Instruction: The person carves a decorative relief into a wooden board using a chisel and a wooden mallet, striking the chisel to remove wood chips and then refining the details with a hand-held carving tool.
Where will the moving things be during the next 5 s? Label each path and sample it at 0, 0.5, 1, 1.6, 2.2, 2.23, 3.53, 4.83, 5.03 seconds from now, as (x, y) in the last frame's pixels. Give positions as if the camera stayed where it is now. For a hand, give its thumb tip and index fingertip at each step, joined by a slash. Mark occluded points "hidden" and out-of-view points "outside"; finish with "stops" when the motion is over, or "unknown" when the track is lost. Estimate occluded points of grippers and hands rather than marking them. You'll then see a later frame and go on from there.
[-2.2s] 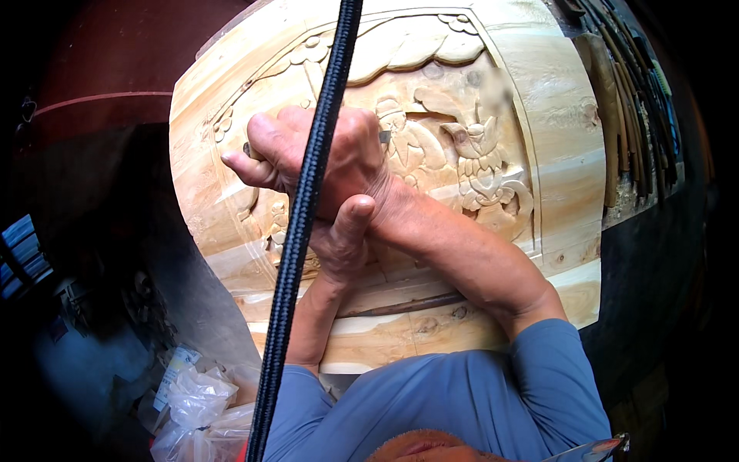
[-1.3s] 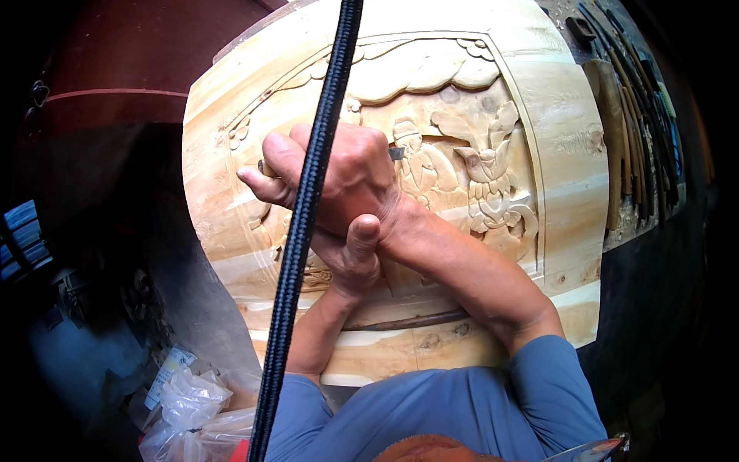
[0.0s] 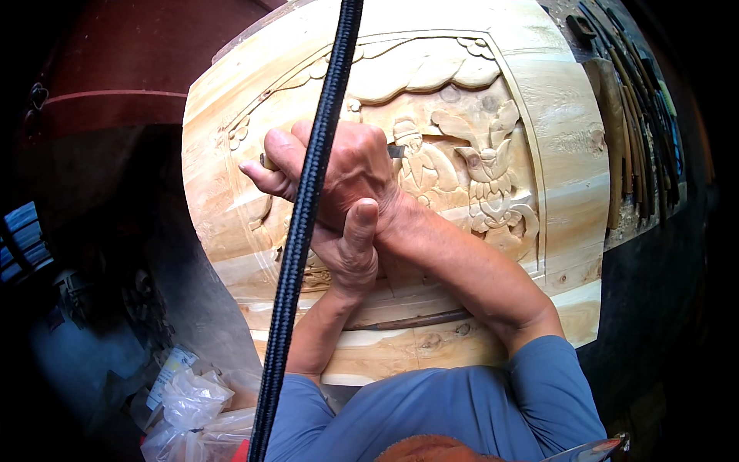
flat chisel with olive-brown handle: (395, 151) (393, 152) (395, 158) (497, 134) (435, 138) (435, 138) (467, 109) (437, 125) (435, 127)
left hand: (359, 213)/(325, 161) (365, 208)/(324, 157) (352, 214)/(330, 161) (466, 233)/(441, 200) (458, 217)/(440, 185) (459, 217)/(440, 184) (469, 218)/(455, 173) (466, 209)/(443, 165) (466, 210)/(443, 165)
right hand: (254, 176)/(301, 174) (258, 174)/(297, 168) (261, 170)/(301, 170) (557, 22)/(543, 91) (492, 32)/(485, 111) (489, 31)/(483, 111) (536, 7)/(517, 74) (481, 16)/(453, 75) (476, 16)/(463, 81)

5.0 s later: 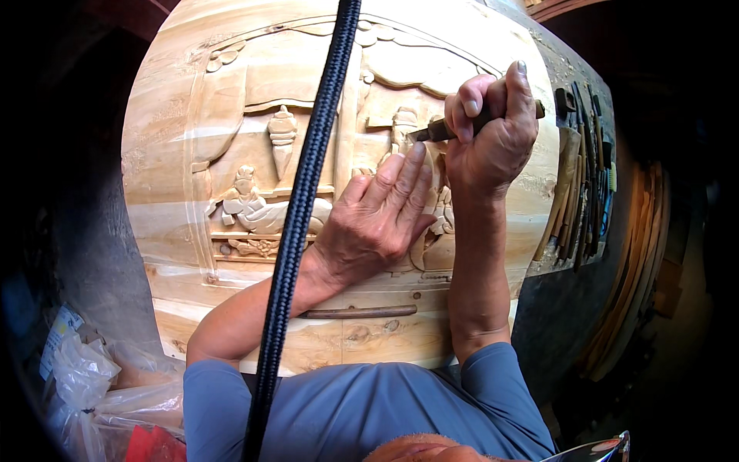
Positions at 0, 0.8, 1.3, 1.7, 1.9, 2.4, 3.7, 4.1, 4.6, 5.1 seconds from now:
flat chisel with olive-brown handle: (445, 129) (521, 190) (514, 229) (560, 233) (579, 224) (585, 223) hidden hidden hidden hidden
left hand: (429, 211)/(425, 165) (421, 221)/(424, 195) (416, 218)/(414, 203) (410, 211)/(411, 200) (400, 215)/(404, 203) (349, 304)/(355, 292) (353, 308)/(357, 294) stops
right hand: (528, 66)/(490, 105) (618, 184)/(567, 183) (543, 249)/(522, 227) (572, 260)/(567, 223) (586, 249)/(583, 218) (579, 227)/(588, 219) (556, 166)/(570, 157) (541, 162)/(567, 149) (542, 149)/(565, 141) (545, 154)/(567, 141)

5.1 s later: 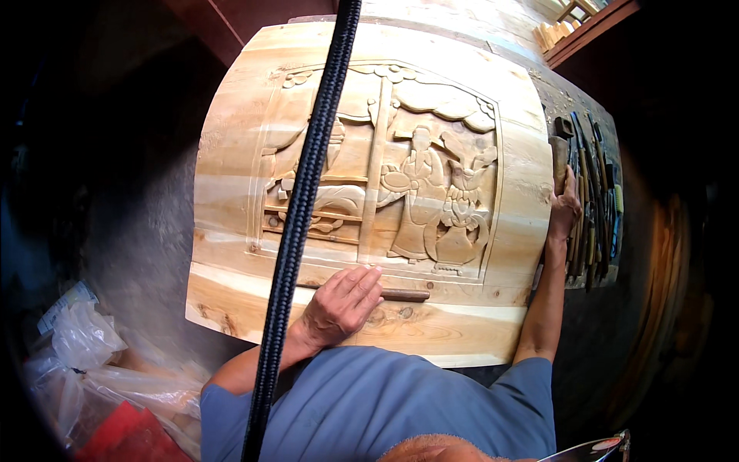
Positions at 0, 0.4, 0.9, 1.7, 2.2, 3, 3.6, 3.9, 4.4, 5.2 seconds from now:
left hand: (376, 299)/(377, 284) (379, 299)/(381, 283) (383, 313)/(390, 299) (383, 306)/(387, 287) (415, 206)/(410, 164) (408, 205)/(412, 186) (429, 187)/(433, 143) (427, 191)/(428, 159) (418, 186)/(422, 167) (412, 184)/(417, 166)
right hand: (550, 179)/(568, 164) (550, 179)/(568, 164) (554, 179)/(568, 164) (554, 173)/(567, 166) (553, 175)/(567, 167) (551, 173)/(566, 166) (551, 174)/(565, 166) (550, 177)/(563, 169) (547, 168)/(561, 162) (556, 217)/(559, 218)

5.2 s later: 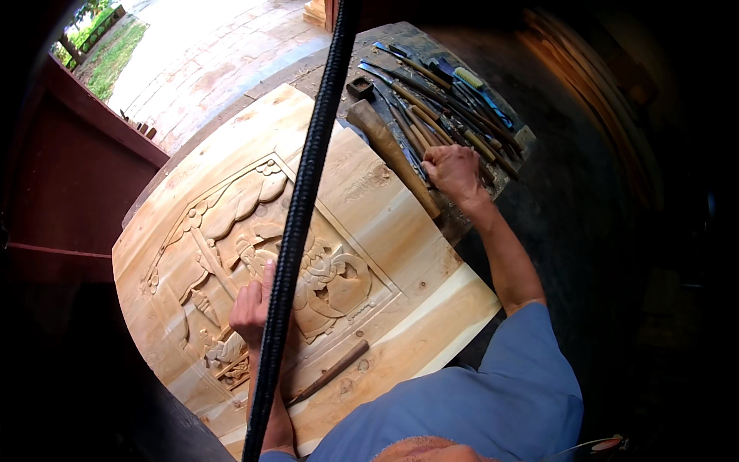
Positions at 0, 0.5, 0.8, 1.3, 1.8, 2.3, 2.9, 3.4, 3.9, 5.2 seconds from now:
thin dark carving gouge: hidden hidden hidden hidden (369, 145) (319, 199) (331, 206) (334, 208) (335, 210) (323, 210)
left hand: (277, 279)/(267, 264) (277, 279)/(266, 265) (276, 280)/(266, 265) (286, 277)/(272, 263) (326, 271)/(315, 244) (343, 243)/(275, 175) (339, 240)/(291, 179) (325, 228)/(298, 184) (332, 235)/(300, 190) (326, 231)/(298, 205)
right hand: (422, 161)/(426, 158) (419, 167)/(429, 166) (422, 168)/(431, 166) (389, 73)/(397, 88) (349, 114)/(346, 127) (316, 203)/(314, 202) (321, 210)/(315, 203) (321, 213)/(317, 210) (323, 215)/(320, 213) (307, 219)/(305, 218)

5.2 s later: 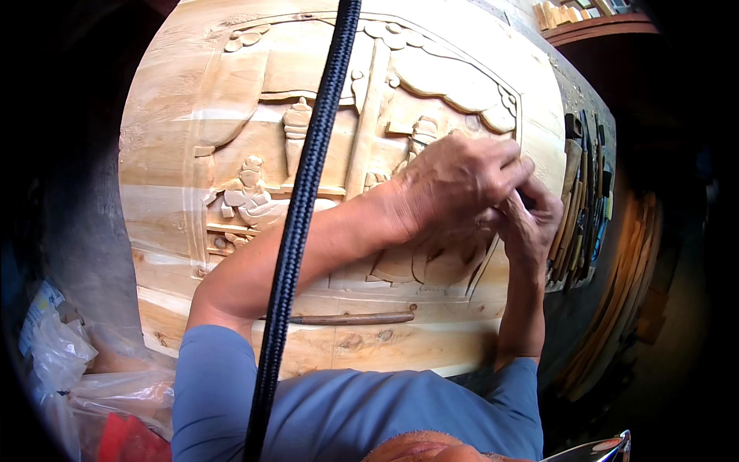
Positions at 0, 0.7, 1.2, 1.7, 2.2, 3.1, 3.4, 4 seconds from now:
thin dark carving gouge: (523, 199) (517, 213) (517, 214) (519, 214) (517, 210) (520, 199) (519, 202) (435, 151)
left hand: (495, 208)/(518, 173) (487, 210)/(520, 181) (488, 210)/(520, 182) (487, 213)/(521, 182) (488, 210)/(518, 181) (492, 195)/(511, 173) (501, 192)/(525, 172) (503, 214)/(525, 189)
right hand: (498, 183)/(491, 176) (494, 197)/(489, 187) (494, 197)/(490, 186) (497, 199)/(492, 185) (498, 193)/(492, 179) (498, 183)/(492, 173) (502, 185)/(494, 181) (500, 201)/(496, 192)

